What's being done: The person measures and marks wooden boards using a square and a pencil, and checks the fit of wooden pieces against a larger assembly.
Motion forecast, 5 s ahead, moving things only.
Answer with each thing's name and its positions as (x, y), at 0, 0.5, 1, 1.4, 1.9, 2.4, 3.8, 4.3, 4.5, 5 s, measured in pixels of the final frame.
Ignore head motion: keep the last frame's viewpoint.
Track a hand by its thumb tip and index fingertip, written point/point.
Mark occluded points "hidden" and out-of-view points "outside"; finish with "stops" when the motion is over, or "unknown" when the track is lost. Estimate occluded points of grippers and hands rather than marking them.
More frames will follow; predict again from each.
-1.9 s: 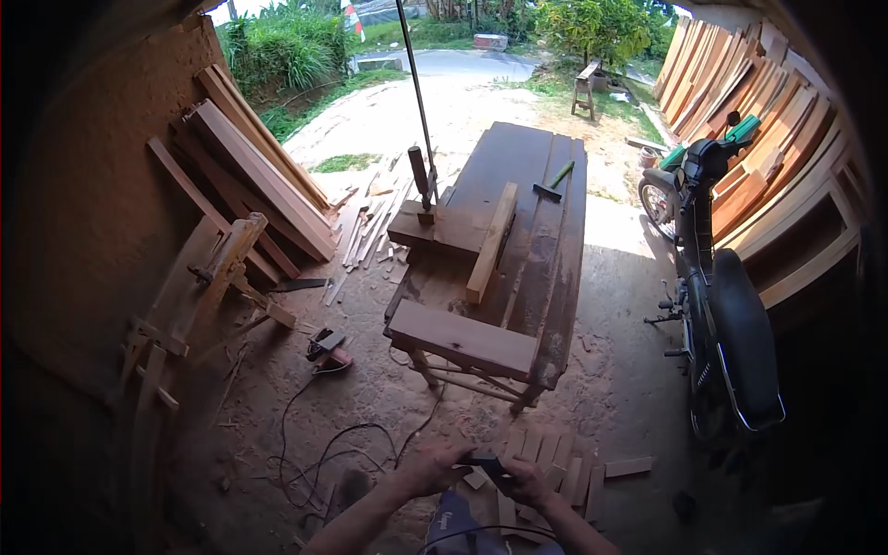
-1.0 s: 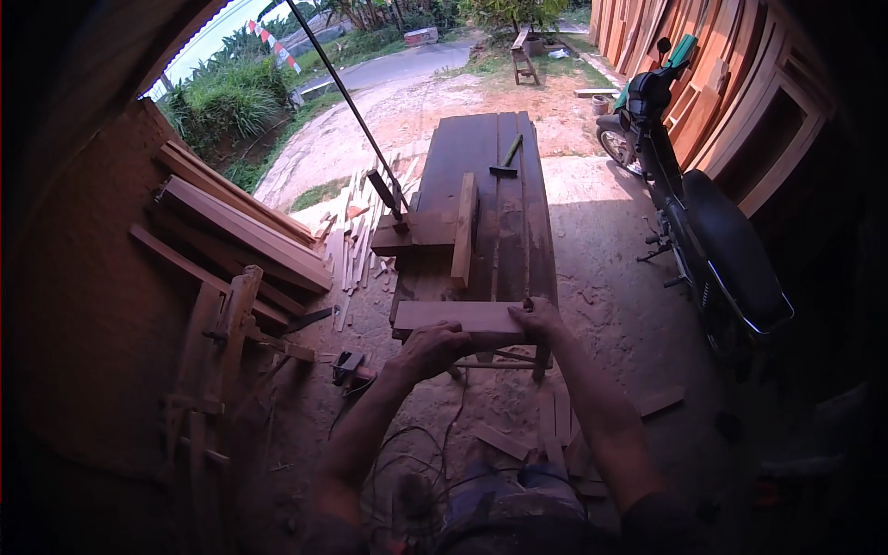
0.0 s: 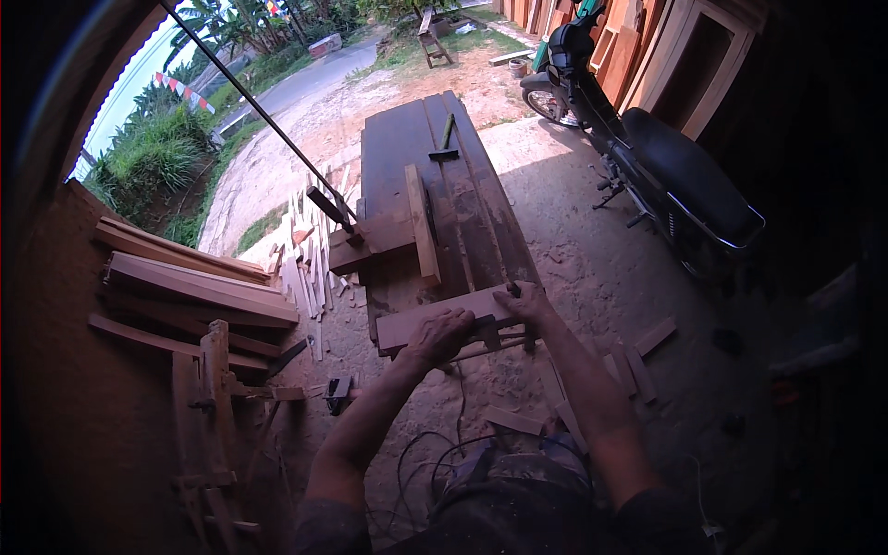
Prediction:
metal try square: (487, 329) (486, 330) (487, 330) (488, 328) (488, 329) (487, 332) (488, 330) (492, 328) (487, 331) (497, 352)
green pencil: (513, 289) (509, 288) (510, 288) (514, 287) (519, 284) (543, 351) (510, 339) (518, 353) (511, 354) (521, 376)
left hand: (466, 333)/(463, 324) (463, 330)/(460, 325) (461, 329)/(461, 324) (467, 333)/(467, 323) (470, 330)/(469, 323) (465, 334)/(465, 325) (470, 329)/(468, 320) (474, 328)/(473, 318) (469, 331)/(468, 320) (479, 370)/(477, 360)
right hand: (493, 295)/(505, 293) (491, 294)/(502, 291) (490, 294)/(499, 292) (495, 292)/(505, 292) (508, 283)/(514, 289) (536, 343)/(531, 349) (509, 349)/(511, 341) (516, 363)/(524, 359) (514, 363)/(521, 360) (510, 388)/(510, 377)

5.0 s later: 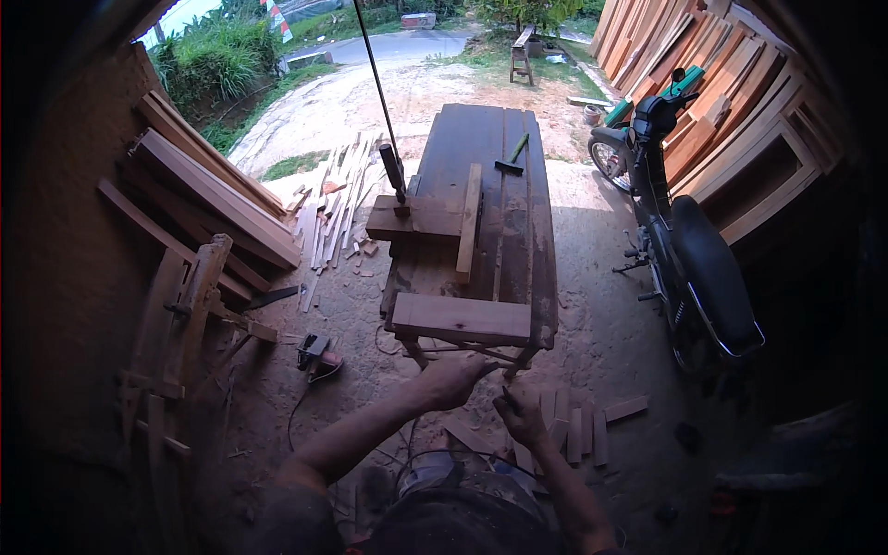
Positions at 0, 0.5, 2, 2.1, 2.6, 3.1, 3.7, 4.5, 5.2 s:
short thick wooden board: (462, 321) (462, 321) (448, 310) stops
metal try square: (499, 366) (436, 376) (438, 333) (438, 332) (439, 322) (433, 331) stops
green pencil: (509, 397) (473, 393) (475, 314) (477, 314) hidden hidden hidden (477, 314) (480, 315)
left hand: (478, 377)/(478, 367) (455, 374)/(454, 378) (484, 311)/(456, 323) (481, 311)/(455, 324) (415, 326)/(412, 333) (423, 306)/(417, 316) (431, 313)/(418, 316) (476, 312)/(441, 323) (478, 314)/(441, 322)
right hand: (495, 404)/(497, 394) (467, 404)/(470, 390) (480, 325)/(468, 314) (481, 324)/(469, 314) (485, 327)/(473, 314) (483, 329)/(472, 314) (487, 328)/(475, 314) (475, 326)/(469, 319) (478, 331)/(470, 318)

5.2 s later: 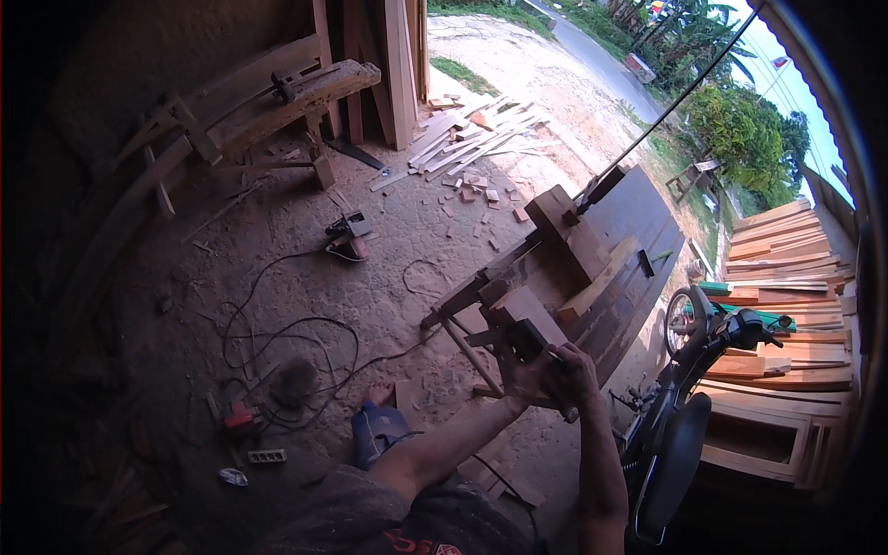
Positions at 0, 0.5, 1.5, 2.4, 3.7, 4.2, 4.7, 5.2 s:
short thick wooden board: (536, 329) (535, 330) (546, 342) (538, 339) (540, 332) (543, 336) (549, 350) (549, 349)
metal try square: (506, 334) (506, 335) (513, 338) (498, 336) (503, 335) (507, 337) (517, 448) (486, 477)
green pencil: (556, 355) (554, 356) (542, 319) hidden hidden (533, 328) (515, 451) (498, 521)
left hand: (551, 351)/(513, 327) (550, 350)/(514, 327) (564, 349)/(527, 327) (567, 344)/(521, 322) (564, 343)/(521, 322) (546, 354)/(534, 335) (511, 378)/(518, 350) (531, 354)/(553, 328)
right hand: (544, 365)/(546, 350) (544, 362)/(546, 352) (552, 320)/(548, 304) (519, 319)/(515, 316) (528, 310)/(528, 305) (538, 344)/(548, 338) (541, 467)/(541, 463) (486, 514)/(484, 516)

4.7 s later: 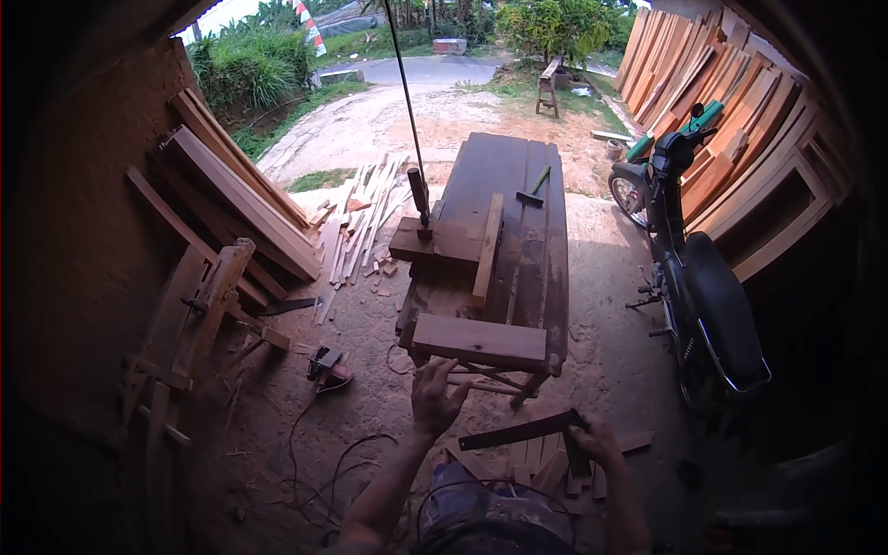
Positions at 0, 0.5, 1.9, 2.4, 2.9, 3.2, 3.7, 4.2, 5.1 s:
short thick wooden board: (480, 343) (485, 340) (478, 344) (503, 350) (506, 351) (509, 351) (509, 350) (504, 348) (501, 352)
metal try square: (538, 429) (553, 466) (597, 385) (535, 335) (541, 329) stops
green pencil: (538, 433) (594, 491) (602, 444) (538, 389) (537, 385) (536, 385) (537, 384) (566, 412) (554, 412)
left hand: (469, 386)/(456, 363) (474, 356)/(476, 323) (488, 365)/(496, 326) (510, 369)/(524, 335) (503, 388)/(531, 351) stops
right hand: (571, 427)/(572, 424) (578, 493)/(578, 496) (582, 442)/(592, 439) (520, 383)/(529, 379) (518, 377)/(521, 370) (518, 377)/(522, 369) (520, 375)/(525, 366) (578, 390)/(554, 394) (541, 397)/(550, 394)

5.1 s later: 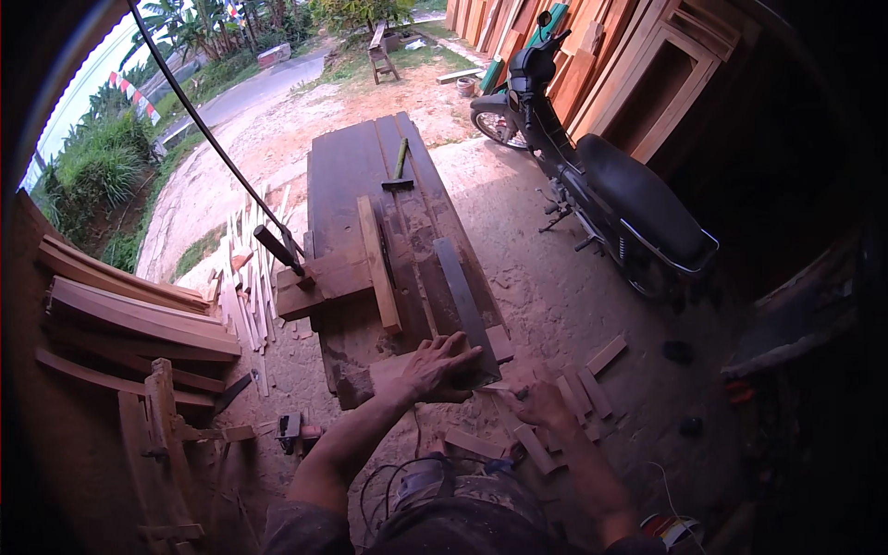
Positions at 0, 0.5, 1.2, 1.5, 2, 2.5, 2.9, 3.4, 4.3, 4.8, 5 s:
metal try square: (469, 319) (511, 324) (549, 404) (525, 382) (503, 348) (494, 355) (496, 360) (496, 362) (498, 360) stops
green pencil: (524, 393) (554, 374) (572, 386) (544, 355) (519, 347) (521, 357) (529, 367) (532, 374) (532, 372) (554, 349) (551, 333)
left hand: (465, 397)/(478, 350) (467, 384)/(467, 333) (457, 347)/(461, 325) (459, 357)/(465, 333) (458, 347)/(452, 316) (459, 351)/(444, 327) stops
right hand: (504, 386)/(511, 377) (536, 366)/(531, 368) (552, 380)/(551, 388) (524, 355)/(524, 363) (504, 350)/(513, 352) (504, 355)/(512, 368) (508, 367)/(511, 378) (510, 373)/(513, 383) (512, 369)/(514, 380) (537, 334)/(538, 344) (539, 321)/(533, 327)

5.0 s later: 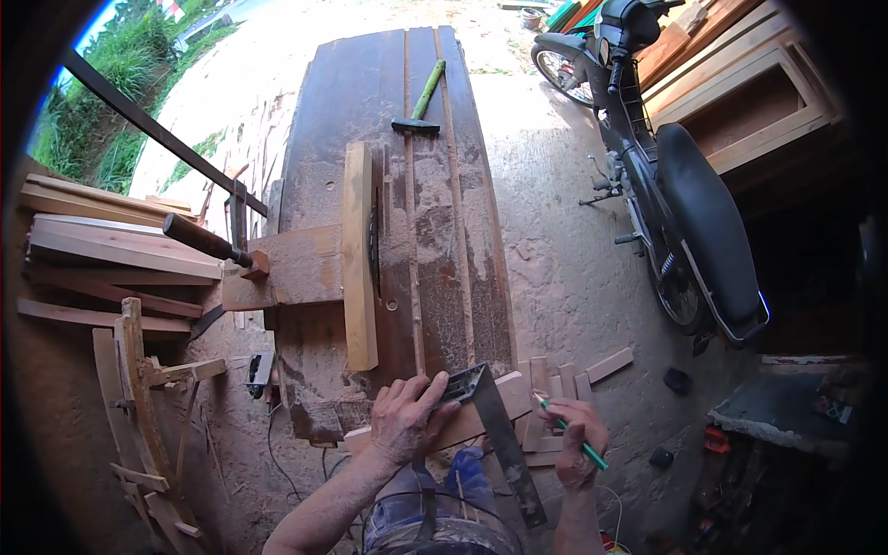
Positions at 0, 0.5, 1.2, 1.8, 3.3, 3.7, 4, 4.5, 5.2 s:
short thick wooden board: (444, 419) (438, 421) (439, 436) (441, 428) (461, 414) (461, 411) (463, 410) (454, 414) (445, 424)
metal try square: (499, 423) (500, 424) (544, 441) (561, 491) (481, 363) (481, 360) (485, 357) (480, 352) (482, 348)
green pencil: (573, 434) (537, 420) (549, 469) (588, 485) (496, 421) (499, 417) (500, 417) (571, 429) (537, 389)
left hand: (451, 409)/(444, 376) (451, 402)/(442, 368) (508, 450)/(512, 427) (457, 425)/(467, 382) (459, 452)/(477, 389) (461, 449)/(482, 392) (463, 446)/(486, 392) (463, 444)/(485, 391) (469, 445)/(493, 396)
right hand: (564, 418)/(553, 410) (513, 401)/(515, 394) (528, 466)/(528, 453) (574, 486)/(582, 469) (477, 415)/(474, 400) (478, 412)/(473, 398) (479, 414)/(476, 399) (575, 410)/(549, 401) (517, 388)/(517, 381)

